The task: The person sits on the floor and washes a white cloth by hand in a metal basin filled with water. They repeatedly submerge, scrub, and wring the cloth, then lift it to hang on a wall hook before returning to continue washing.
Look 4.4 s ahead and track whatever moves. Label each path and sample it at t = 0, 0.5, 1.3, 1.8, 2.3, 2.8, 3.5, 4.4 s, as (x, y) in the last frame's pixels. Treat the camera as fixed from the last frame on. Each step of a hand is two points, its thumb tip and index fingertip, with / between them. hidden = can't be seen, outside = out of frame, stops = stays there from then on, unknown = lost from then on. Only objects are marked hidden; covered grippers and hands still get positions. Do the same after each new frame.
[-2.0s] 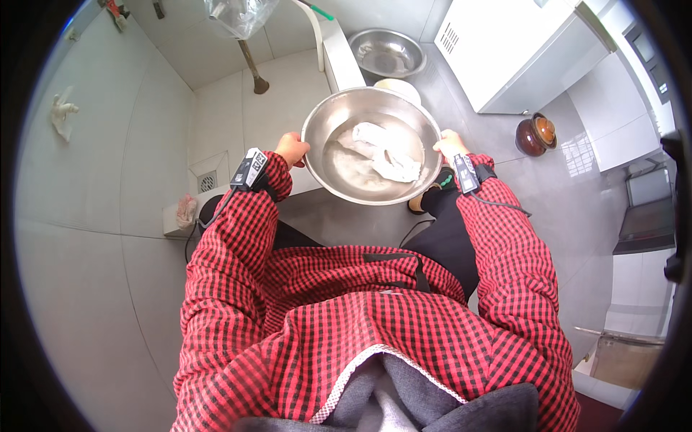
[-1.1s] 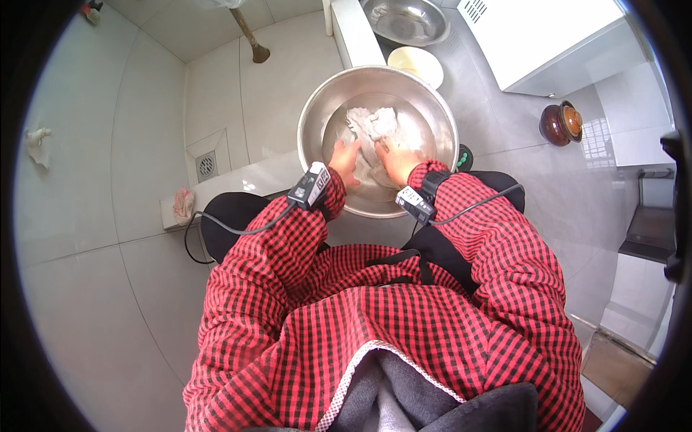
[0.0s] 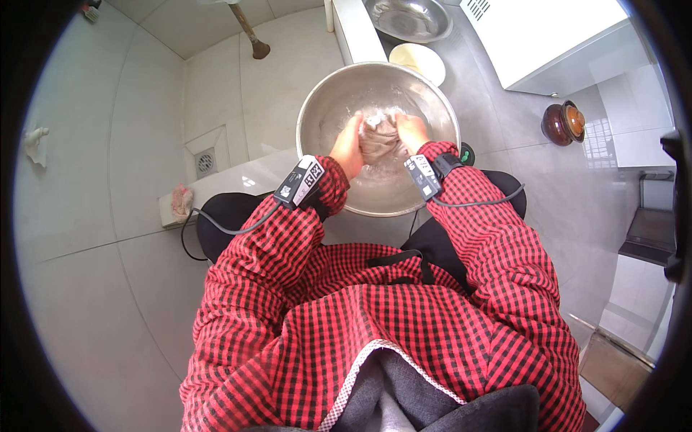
white cloth: (378, 134) (348, 139) (376, 121) (352, 138) (360, 135) (368, 133) hidden (348, 126)
left hand: (357, 118)/(370, 126) (334, 117)/(363, 127) (363, 134)/(355, 131) (336, 117)/(359, 130) (356, 120)/(366, 127) (354, 126)/(353, 126) (349, 112)/(363, 116) (327, 108)/(351, 116)
right hand: (397, 110)/(394, 122) (347, 142)/(349, 146) (388, 110)/(387, 119) (345, 142)/(345, 142) (348, 121)/(356, 129) (382, 133)/(377, 126) (340, 122)/(344, 130) (334, 130)/(339, 130)

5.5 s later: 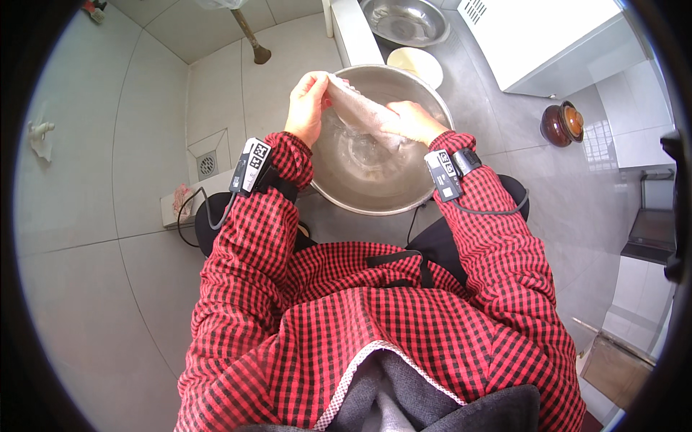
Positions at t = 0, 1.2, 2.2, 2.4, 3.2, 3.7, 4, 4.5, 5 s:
white cloth: (362, 111) (366, 134) (359, 127) (358, 128) (358, 127) (370, 106) (375, 114) (356, 134) hidden
left hand: (326, 74)/(335, 77) (334, 187)/(341, 173) (347, 127)/(340, 133) (346, 124)/(357, 133) (356, 113)/(378, 133) (373, 103)/(365, 112) (370, 111)/(368, 111) (355, 120)/(366, 128) (348, 97)/(351, 106)
right hand: (382, 125)/(390, 118) (381, 191)/(369, 179) (367, 139)/(365, 137) (356, 119)/(348, 125) (348, 110)/(350, 108) (368, 104)/(363, 97) (362, 104)/(348, 108) (346, 117)/(349, 117) (353, 107)/(356, 93)

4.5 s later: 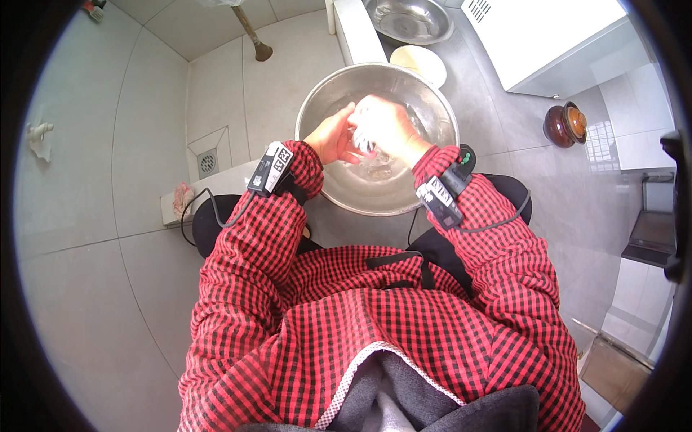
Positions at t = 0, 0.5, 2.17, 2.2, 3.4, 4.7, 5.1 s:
white cloth: (363, 134) hidden hidden hidden (354, 88) (418, 102) (336, 126)
left hand: (362, 120)/(372, 127) (356, 98)/(358, 107) (391, 104)/(377, 114) (392, 106)/(378, 115) (335, 87)/(353, 77) (352, 92)/(357, 95) (347, 102)/(348, 79)
right hand: (355, 118)/(357, 118) (361, 108)/(363, 95) (368, 105)/(360, 108) (367, 107)/(358, 112) (396, 91)/(379, 74) (431, 42)/(419, 27) (340, 150)/(335, 149)

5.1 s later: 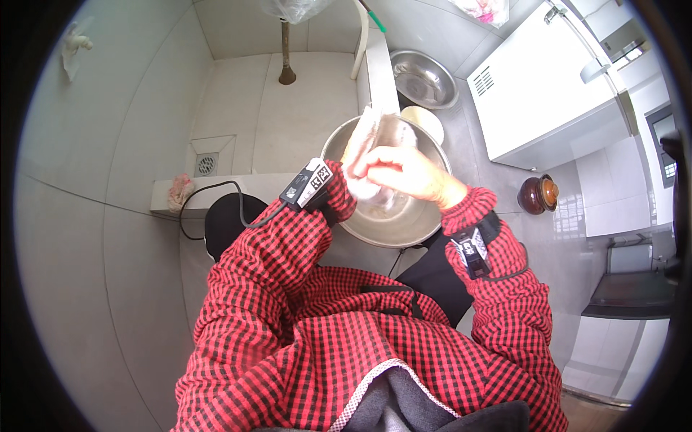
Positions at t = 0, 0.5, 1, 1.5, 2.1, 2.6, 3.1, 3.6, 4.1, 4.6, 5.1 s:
white cloth: (364, 151) (377, 135) (397, 144) (400, 152) (400, 138) (390, 142) (415, 125) (397, 158) outside outside outside
left hand: (377, 134)/(381, 115) (360, 104)/(388, 108) (366, 94)/(389, 113) (393, 128)/(398, 120) (378, 108)/(377, 107) (388, 109)/(394, 100) (383, 151)/(392, 139) (387, 124)/(384, 117) outside outside outside
right hand: (369, 172)/(360, 171) (425, 119)/(418, 124) (434, 133)/(435, 126) (443, 126)/(445, 123) (438, 119)/(433, 112) (407, 113)/(409, 103) (462, 103)/(460, 102) (431, 161)/(422, 159) (432, 167)/(429, 164) (460, 188)/(459, 187) (460, 202)/(460, 203)

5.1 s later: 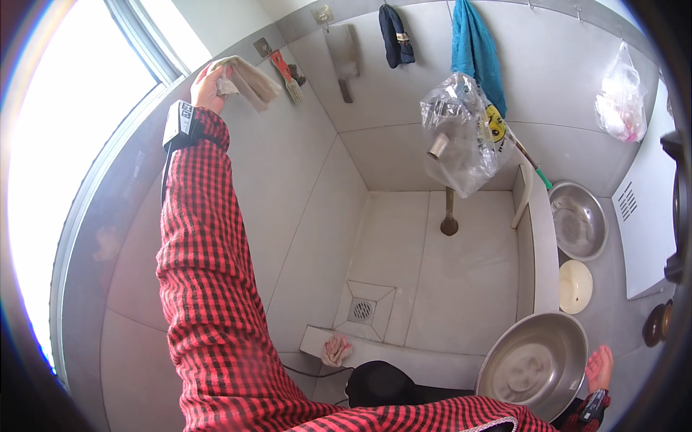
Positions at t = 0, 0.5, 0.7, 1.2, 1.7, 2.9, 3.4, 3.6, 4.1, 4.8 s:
white cloth: (247, 81) (242, 106) (244, 110) (251, 130) stops
pink patterned rag: (336, 350) (336, 350) (336, 350) (336, 350) (336, 350) (336, 350) (515, 367) (528, 369) (513, 374) (496, 368)
left hand: (218, 66)/(217, 60) (207, 91)/(203, 84) (210, 97)/(208, 91) (230, 126)/(233, 137) (311, 322)/(301, 314) (523, 356)/(526, 348) (519, 374)/(515, 362) (529, 364)/(526, 364) (515, 350)/(501, 333) (491, 352)/(486, 353)
right hand: (604, 348)/(603, 347) (601, 345)/(599, 343) (601, 343)/(600, 341) (605, 342)/(603, 339) (613, 339)/(610, 332) (577, 359)/(575, 355) (526, 362)/(523, 357) (549, 358)/(545, 357) (547, 345)/(539, 354) (508, 363)/(507, 359)

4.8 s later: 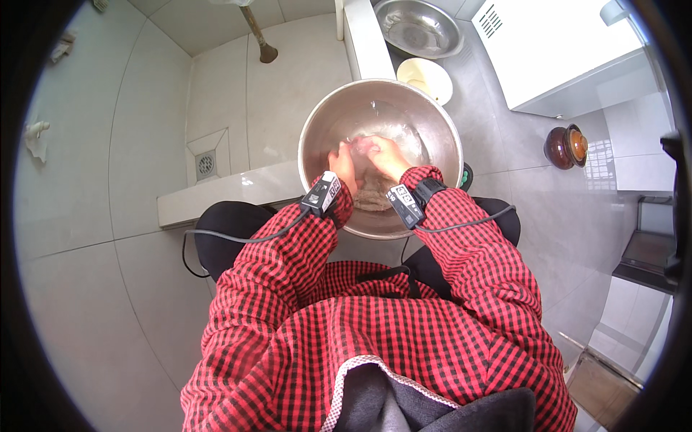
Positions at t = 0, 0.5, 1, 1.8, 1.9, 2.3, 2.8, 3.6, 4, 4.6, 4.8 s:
pink patterned rag: (367, 164) (343, 136) (364, 146) (383, 145) (388, 142) (384, 117) (367, 141) (355, 117) (359, 120) (362, 138) (363, 145)
left hand: (343, 142)/(345, 148) (354, 131)/(368, 137) (338, 135)/(352, 144) (375, 131)/(379, 133) (371, 136)/(373, 134) (358, 91)/(360, 91) (341, 123)/(326, 119) (338, 118)/(350, 123) (336, 122)/(337, 124) (355, 127)/(352, 122) (352, 116)/(358, 123)
right hand: (363, 149)/(363, 146) (346, 134)/(351, 143) (377, 138)/(377, 128) (392, 121)/(394, 122) (408, 121)/(410, 122) (416, 95)/(417, 92) (385, 119)/(398, 107) (338, 118)/(342, 125) (378, 123)/(377, 115) (328, 128)/(334, 130) (356, 116)/(359, 122)

